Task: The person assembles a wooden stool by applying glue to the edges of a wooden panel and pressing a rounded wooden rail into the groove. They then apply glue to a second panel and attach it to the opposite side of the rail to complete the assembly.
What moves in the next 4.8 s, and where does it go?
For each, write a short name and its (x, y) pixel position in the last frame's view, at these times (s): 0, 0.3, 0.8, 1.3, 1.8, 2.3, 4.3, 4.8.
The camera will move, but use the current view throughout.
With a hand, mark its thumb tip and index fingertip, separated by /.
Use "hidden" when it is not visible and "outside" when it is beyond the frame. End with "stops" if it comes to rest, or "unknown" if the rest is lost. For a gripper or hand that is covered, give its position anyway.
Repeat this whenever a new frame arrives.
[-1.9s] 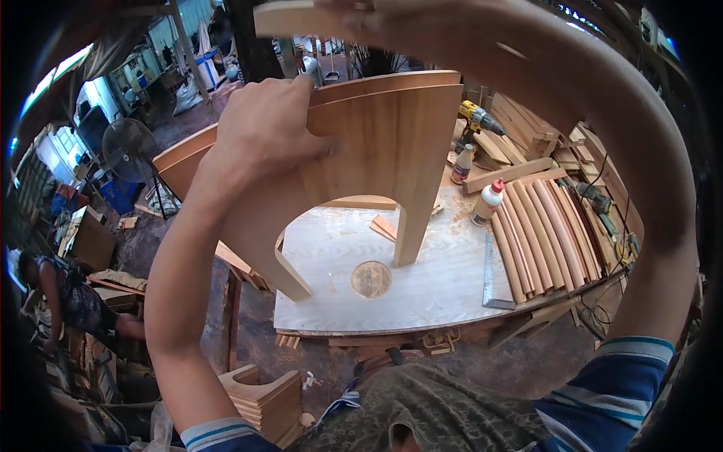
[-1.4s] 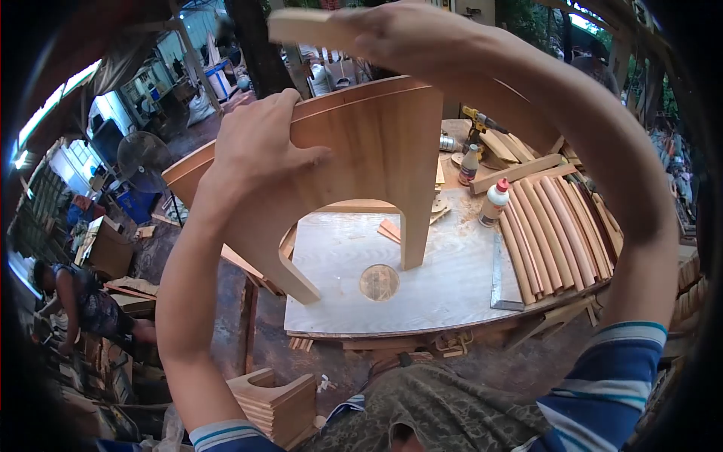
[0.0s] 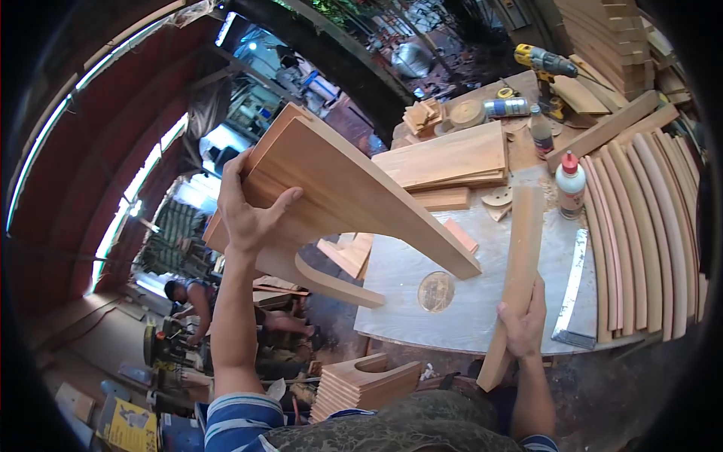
arched wooden stool panel: (311, 203) (311, 208) (270, 236) (268, 228) (268, 227) (271, 232) (267, 224) (266, 224)
flat wooden slat: (517, 282) (512, 285) (139, 171) (175, 191) (222, 159) (496, 234) (194, 116) (207, 112)
left hand: (300, 190)/(253, 151) (298, 196)/(246, 154) (285, 204)/(234, 164) (287, 196)/(236, 161) (290, 196)/(242, 164) (261, 209)/(227, 164) (284, 201)/(239, 167) (282, 205)/(239, 170)
right hand: (504, 305)/(524, 264) (490, 315)/(519, 273) (177, 145)/(168, 62) (184, 183)/(196, 108) (240, 174)/(242, 109) (470, 280)/(507, 191) (188, 98)/(194, 90) (197, 87)/(205, 82)

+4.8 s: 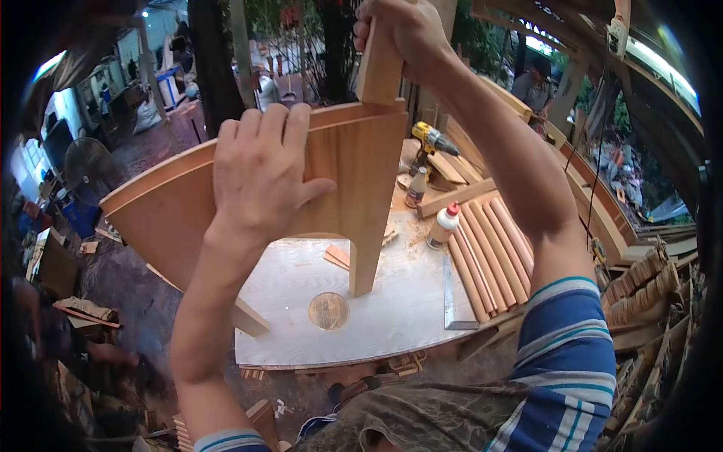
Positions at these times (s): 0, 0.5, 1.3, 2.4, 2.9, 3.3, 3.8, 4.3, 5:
arched wooden stool panel: (282, 198) (268, 209) (287, 204) (377, 190) (309, 200) (262, 209) (284, 207) (323, 188) (317, 185)
flat wooden slat: (384, 45) (325, 3) (329, 51) (400, 294) (405, 290) (415, 292) stops
left hand: (315, 180)/(299, 113) (271, 193)/(237, 153) (275, 185)/(246, 139) (390, 158)/(356, 110) (379, 157)/(342, 100) (364, 158)/(343, 97) (319, 157)/(314, 103) (300, 146)/(298, 103) (299, 139)/(281, 96)
right hand: (357, 6)/(360, 11) outside (307, 8)/(313, 3) (427, 331)/(431, 304) (426, 330)/(430, 302) (427, 318)/(433, 292) (403, 290)/(413, 256) (429, 309)/(436, 285) (525, 265)/(536, 253)

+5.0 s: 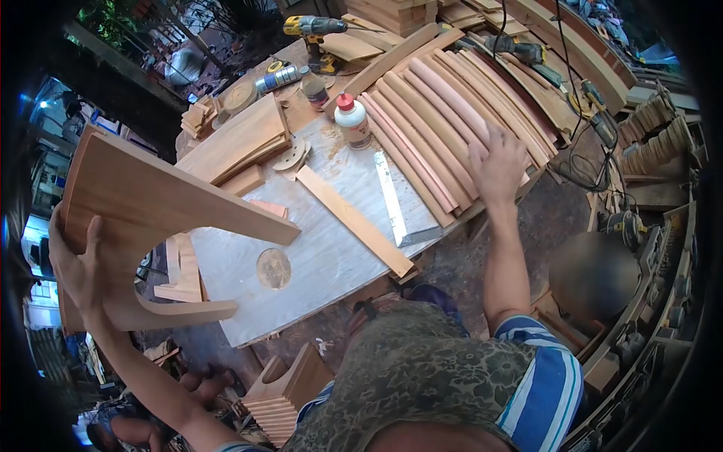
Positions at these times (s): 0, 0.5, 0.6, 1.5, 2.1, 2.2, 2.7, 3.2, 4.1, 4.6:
arched wooden stool panel: (133, 220) (133, 222) (132, 229) (134, 228) (130, 224) (127, 229) (112, 263) (107, 282) (106, 287) (111, 262)
rounded grooved wooden rail: (465, 113) (465, 113) (465, 113) (465, 113) (478, 113) (486, 101) (382, 198) (269, 197) (143, 220) (154, 227)
left hand: (87, 217)/(60, 203) (82, 223)/(59, 204) (84, 225)/(59, 205) (86, 225)/(58, 211) (81, 211)/(58, 192) (80, 214)/(59, 197) (72, 221)/(53, 179) (110, 248)/(56, 184) (111, 281)/(86, 237) (101, 292)/(85, 239)
right hand: (473, 146)/(485, 126) (483, 142)/(488, 124) (430, 149)/(435, 125) (393, 136)/(400, 124) (483, 129)/(489, 117) (491, 123)/(500, 114) (401, 216)/(365, 202) (251, 253)/(255, 202) (153, 209)/(147, 218) (258, 209)/(279, 170)

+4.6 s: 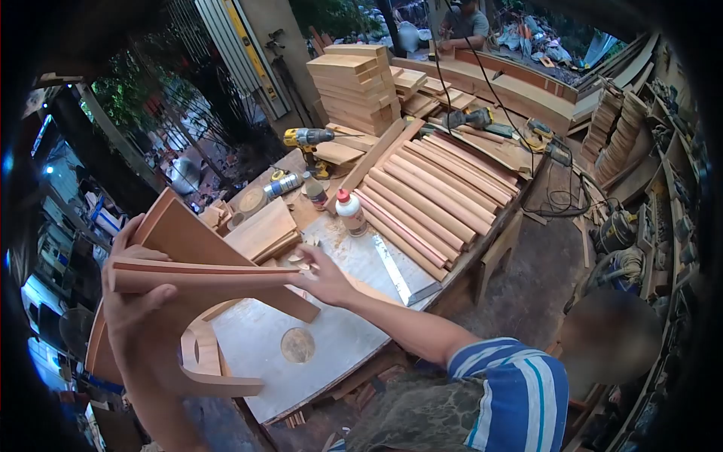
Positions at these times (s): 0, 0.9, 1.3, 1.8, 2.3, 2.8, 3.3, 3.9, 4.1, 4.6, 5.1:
arched wooden stool panel: (175, 288) (165, 301) (174, 292) (179, 289) (174, 295) stops
rounded grooved wooden rail: (209, 277) (270, 329) (303, 382) (293, 377) (289, 379) (302, 372) (332, 373) (317, 406) (314, 413) (319, 411) (323, 413)
white glue bottle with red cap: (350, 212) (350, 212) (350, 212) (350, 212) (350, 212) (350, 212) (349, 210) (337, 297) (334, 301) (341, 295) (341, 296)
left hand: (175, 295)/(162, 259) (270, 345)/(252, 324) (274, 399)/(253, 387) (269, 394)/(247, 382) (267, 402)/(248, 394) (290, 400)/(269, 399) (348, 417)/(313, 419) (333, 432)/(306, 424) (327, 435)/(302, 426) (332, 434)/(307, 426) (338, 435)/(312, 428)
right hand: (291, 274)/(302, 248) (260, 265)/(252, 240) (230, 278)/(216, 236) (229, 271)/(215, 228) (242, 259)/(227, 203) (363, 212)/(354, 221) (359, 205)/(346, 204) (328, 290)/(336, 273) (325, 299)/(334, 279) (330, 296)/(342, 273) (331, 294)/(343, 277)

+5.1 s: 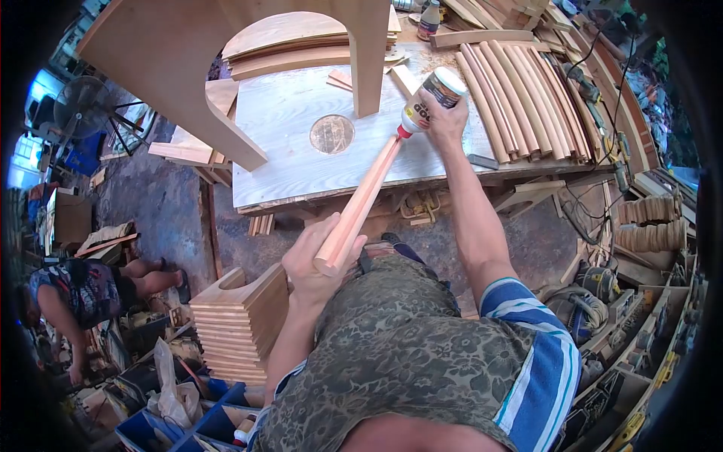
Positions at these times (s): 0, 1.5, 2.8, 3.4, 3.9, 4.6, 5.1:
rounded grooved wooden rail: (360, 201) (329, 219) (329, 194) (319, 209) (316, 212) (321, 197) (369, 149)
white glue bottle with red cap: (432, 102) (362, 163) (291, 244) (405, 185) (475, 129) (455, 74) (457, 74)
left hand: (360, 240)/(336, 214) (343, 237)/(317, 214) (336, 234)/(319, 210) (322, 237)/(301, 215) (293, 253)/(274, 227) (247, 329)/(188, 274) (227, 279)/(183, 222)
right hand: (423, 94)/(439, 89) (366, 150)/(401, 119) (322, 227)/(352, 179) (447, 157)/(423, 141) (483, 123)/(463, 110) (462, 83)/(454, 66) (465, 84)/(433, 91)

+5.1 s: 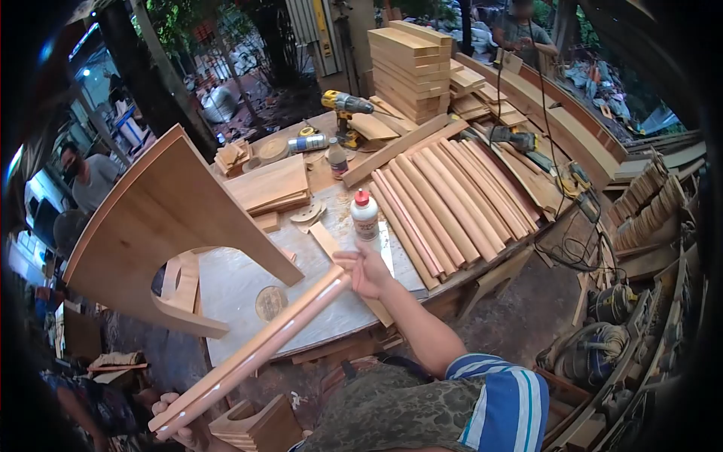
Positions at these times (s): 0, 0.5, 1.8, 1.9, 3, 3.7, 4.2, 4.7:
rounded grooved wooden rail: (258, 351) (296, 367) (77, 194) (77, 193) (81, 204) (99, 190) (106, 183) (110, 169)
left hand: (183, 432)/(159, 401) (209, 414)/(180, 370) (49, 257)/(53, 242) (48, 257)/(53, 243) (47, 272)/(53, 253) (55, 259)/(53, 245) stops
right hand: (360, 238)/(333, 255) (385, 298)/(365, 321) (124, 94)/(137, 89) (124, 92)/(137, 90) (130, 106)/(137, 106) (146, 123)/(148, 114) (149, 164)/(145, 120) (154, 157)/(153, 112)

